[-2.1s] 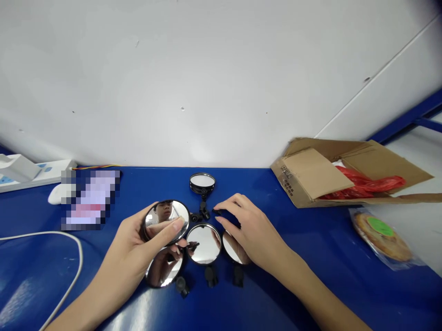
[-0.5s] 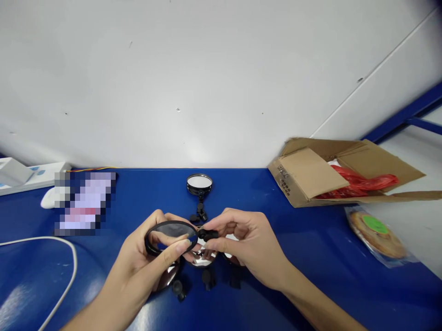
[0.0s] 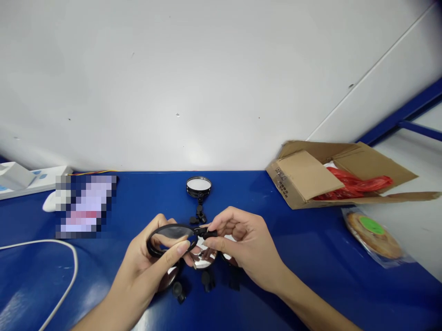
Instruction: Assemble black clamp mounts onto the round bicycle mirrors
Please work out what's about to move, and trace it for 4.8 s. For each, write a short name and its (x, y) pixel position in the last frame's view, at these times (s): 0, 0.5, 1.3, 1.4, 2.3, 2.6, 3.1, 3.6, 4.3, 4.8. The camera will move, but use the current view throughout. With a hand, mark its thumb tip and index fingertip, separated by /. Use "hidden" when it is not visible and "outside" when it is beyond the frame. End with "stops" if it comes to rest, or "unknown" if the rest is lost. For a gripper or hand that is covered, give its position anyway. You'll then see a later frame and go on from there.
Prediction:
round black-rimmed bicycle mirror: (172, 240) (169, 248) (178, 255) (178, 253) (200, 203) (201, 202) (202, 202) (201, 203) (194, 237) (198, 247)
black clamp mount: (209, 234) (210, 235) (211, 248) (212, 247) (223, 213) (224, 212) (225, 211) (225, 218) (214, 256) (212, 284)
left hand: (191, 240)/(184, 258) (198, 254)/(192, 242) (200, 259)/(200, 224) (199, 256)/(199, 223) (185, 276)/(186, 222) (179, 276)/(187, 223) (184, 271)/(185, 222) (191, 245)/(183, 204) (174, 241)/(191, 232) (180, 245)/(198, 237)
right hand: (200, 246)/(211, 231) (201, 248)/(210, 228) (207, 259)/(203, 248) (204, 256)/(200, 244) (219, 214)/(217, 211) (220, 213)/(217, 211) (222, 213)/(220, 209) (220, 218)/(221, 216) (205, 249)/(213, 233) (209, 319)/(192, 220)

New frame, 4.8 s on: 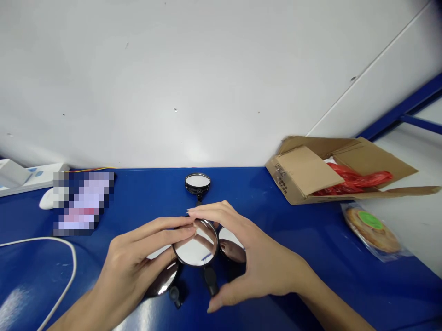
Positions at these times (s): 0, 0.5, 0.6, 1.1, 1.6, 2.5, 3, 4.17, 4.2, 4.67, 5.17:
round black-rimmed bicycle mirror: (196, 243) (210, 241) (224, 233) (239, 242) (238, 247) (234, 240) stops
black clamp mount: (211, 279) (224, 277) (235, 265) (247, 274) (237, 281) (236, 269) stops
round black-rimmed bicycle mirror: (198, 180) (198, 180) (198, 180) (198, 180) (198, 180) (198, 180) (198, 180) (193, 180) (193, 180) (204, 171) (216, 172)
left hand: (179, 242)/(197, 233) (185, 245)/(202, 229) (185, 241)/(197, 221) (182, 233)/(188, 213) (181, 232)/(188, 213) (182, 235)/(196, 221) (187, 241)/(205, 218) (173, 224)/(182, 209) (166, 215)/(170, 199) (96, 180)/(76, 155) (89, 180)/(74, 148)
right hand: (208, 314)/(190, 216) (222, 304)/(195, 223) (231, 287)/(205, 220) (246, 293)/(221, 235) (237, 297)/(225, 241) (230, 281)/(214, 224) (234, 276)/(212, 219) (199, 190)/(196, 196) (199, 190)/(196, 195) (207, 187)/(203, 189) (222, 192)/(216, 193)

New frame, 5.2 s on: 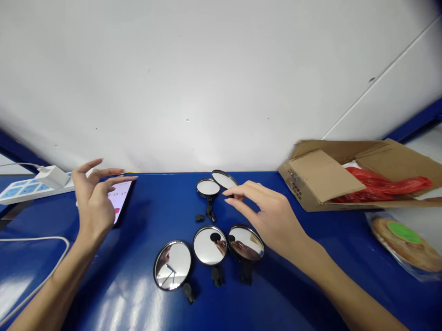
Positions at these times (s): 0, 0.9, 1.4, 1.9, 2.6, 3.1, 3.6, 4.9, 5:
round black-rimmed bicycle mirror: (224, 179) (175, 206) (174, 208) (177, 211) (182, 218) (179, 221) (180, 224) (172, 213) (173, 214)
black clamp mount: (213, 217) (213, 217) (215, 219) (235, 212) (221, 212) (215, 223) (217, 224) (223, 207) (223, 210)
left hand: (115, 183)/(104, 156) (183, 206)/(178, 197) (184, 207)/(179, 202) (185, 210)/(183, 206) (192, 221)/(190, 214) (193, 223)/(188, 217) (191, 223)/(191, 219) (181, 213)/(178, 212) (181, 214)/(178, 211)
right hand: (231, 197)/(226, 198) (222, 216)/(209, 218) (224, 217)/(210, 219) (227, 215)/(228, 214) (224, 215)/(214, 209) (215, 229)/(216, 225) (215, 228)/(212, 227) (220, 209)/(228, 213) (219, 210)/(228, 214)

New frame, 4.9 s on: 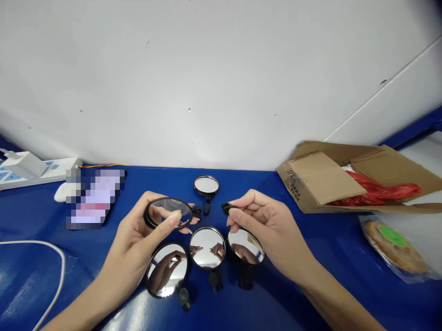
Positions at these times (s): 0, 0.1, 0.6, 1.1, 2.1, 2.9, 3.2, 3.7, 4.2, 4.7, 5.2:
round black-rimmed bicycle mirror: (169, 213) (170, 214) (178, 226) (181, 231) (192, 224) (205, 257) (211, 245) (208, 249) stops
black clamp mount: (227, 208) (227, 211) (216, 224) (215, 229) (219, 237) (220, 299) (220, 281) (214, 284) (214, 278) stops
left hand: (179, 213)/(175, 211) (179, 214)/(175, 210) (190, 223)/(184, 222) (196, 234)/(182, 236) (189, 219)/(189, 197) (202, 236)/(197, 203) (177, 209)/(176, 202) (178, 212)/(177, 204) (178, 213)/(178, 207) (177, 225)/(175, 209) (168, 219)/(165, 201)
right hand: (225, 210)/(231, 214) (223, 212)/(231, 215) (209, 234)/(223, 227) (210, 238)/(220, 234) (214, 255)/(217, 230) (218, 325)/(196, 236) (218, 309)/(203, 220) (208, 309)/(199, 224) (204, 299)/(200, 228) (166, 313)/(151, 268) (149, 276)/(155, 261)

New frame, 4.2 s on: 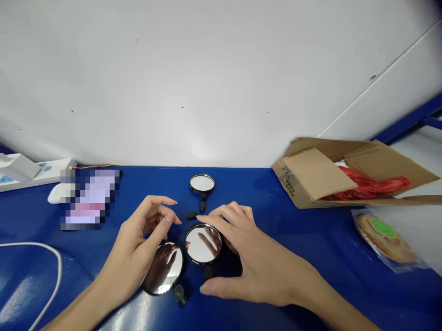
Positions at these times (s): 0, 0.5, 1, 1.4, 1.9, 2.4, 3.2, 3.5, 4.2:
round black-rimmed bicycle mirror: (202, 182) (202, 182) (202, 182) (202, 182) (192, 172) (157, 205) (165, 215) (165, 216) (169, 223)
black clamp mount: (202, 207) (202, 207) (202, 207) (202, 207) (202, 207) (202, 207) (213, 197) (205, 216) (208, 225)
left hand: (173, 210)/(173, 205) (173, 223)/(170, 207) (163, 217)/(159, 199) (165, 210)/(160, 200) (169, 205)/(166, 192) (172, 200)/(171, 196) (177, 214)/(178, 207) (183, 213)/(179, 209) (185, 224)/(182, 220)
right hand: (199, 294)/(195, 225) (159, 308)/(144, 265) (142, 272)/(149, 258) (196, 194)/(211, 205) (201, 184)/(210, 196) (205, 202)/(206, 206) (216, 202)/(217, 202) (209, 219)/(212, 220) (206, 233)/(215, 224)

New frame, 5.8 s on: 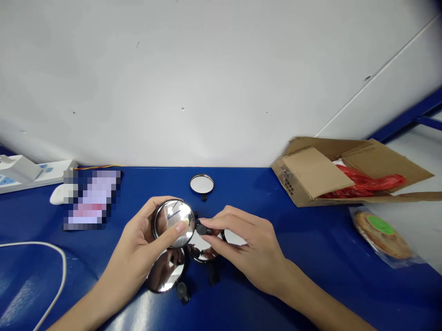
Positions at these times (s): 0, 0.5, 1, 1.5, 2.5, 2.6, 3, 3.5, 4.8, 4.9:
round black-rimmed bicycle mirror: (174, 223) (180, 229) (165, 259) (168, 263) (165, 262) stops
black clamp mount: (202, 228) (201, 240) (183, 281) (185, 285) (184, 286) (184, 292) (183, 287) stops
round black-rimmed bicycle mirror: (202, 184) (202, 184) (202, 184) (202, 184) (202, 184) (202, 184) (202, 184) (209, 188) (175, 219) (165, 211)
left hand: (190, 217)/(181, 204) (192, 246)/(193, 202) (166, 287)/(185, 241) (166, 297)/(188, 246) (176, 290)/(185, 235) (182, 274)/(185, 231) (178, 223)/(182, 223) (174, 219)/(178, 221) (182, 213)/(179, 195) (173, 202)/(168, 187)
right hand: (204, 235)/(200, 228) (205, 242)/(203, 241) (219, 228)/(209, 219) (218, 229)/(206, 222) (223, 211)/(214, 213) (224, 206)/(213, 205) (214, 209)/(201, 195) (223, 200)/(214, 197) (211, 224)/(206, 200) (212, 228)/(201, 195)

